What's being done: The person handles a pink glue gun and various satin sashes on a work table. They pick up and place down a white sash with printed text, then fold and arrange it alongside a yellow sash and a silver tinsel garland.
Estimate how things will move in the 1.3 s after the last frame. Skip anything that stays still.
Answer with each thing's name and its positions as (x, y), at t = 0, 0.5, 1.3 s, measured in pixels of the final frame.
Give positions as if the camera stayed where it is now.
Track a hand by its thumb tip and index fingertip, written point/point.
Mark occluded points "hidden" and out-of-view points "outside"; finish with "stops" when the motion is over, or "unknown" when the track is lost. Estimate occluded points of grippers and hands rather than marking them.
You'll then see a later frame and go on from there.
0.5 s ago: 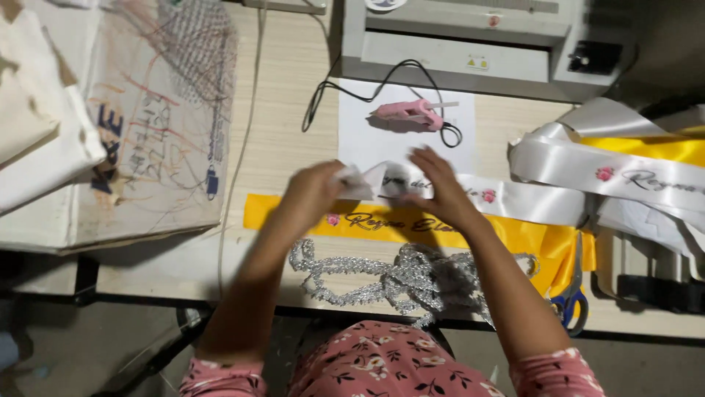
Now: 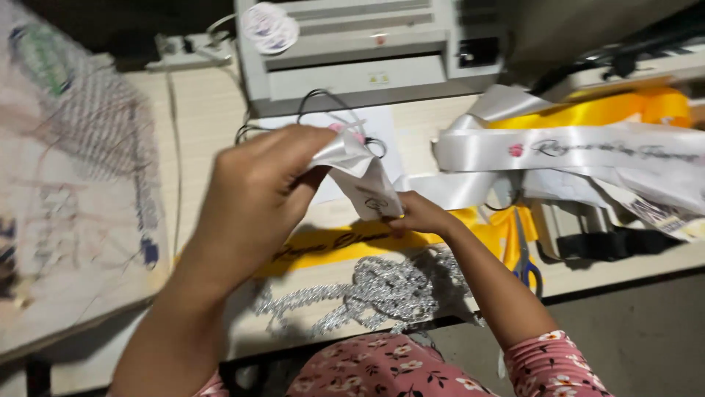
white satin sash printed "Reyna del Cielo": (383, 205) (531, 163) (621, 172)
left hand: (314, 168)/(339, 140) (281, 45)/outside (459, 155)/(453, 151)
right hand: (390, 227)/(379, 210) (622, 223)/(614, 217) outside

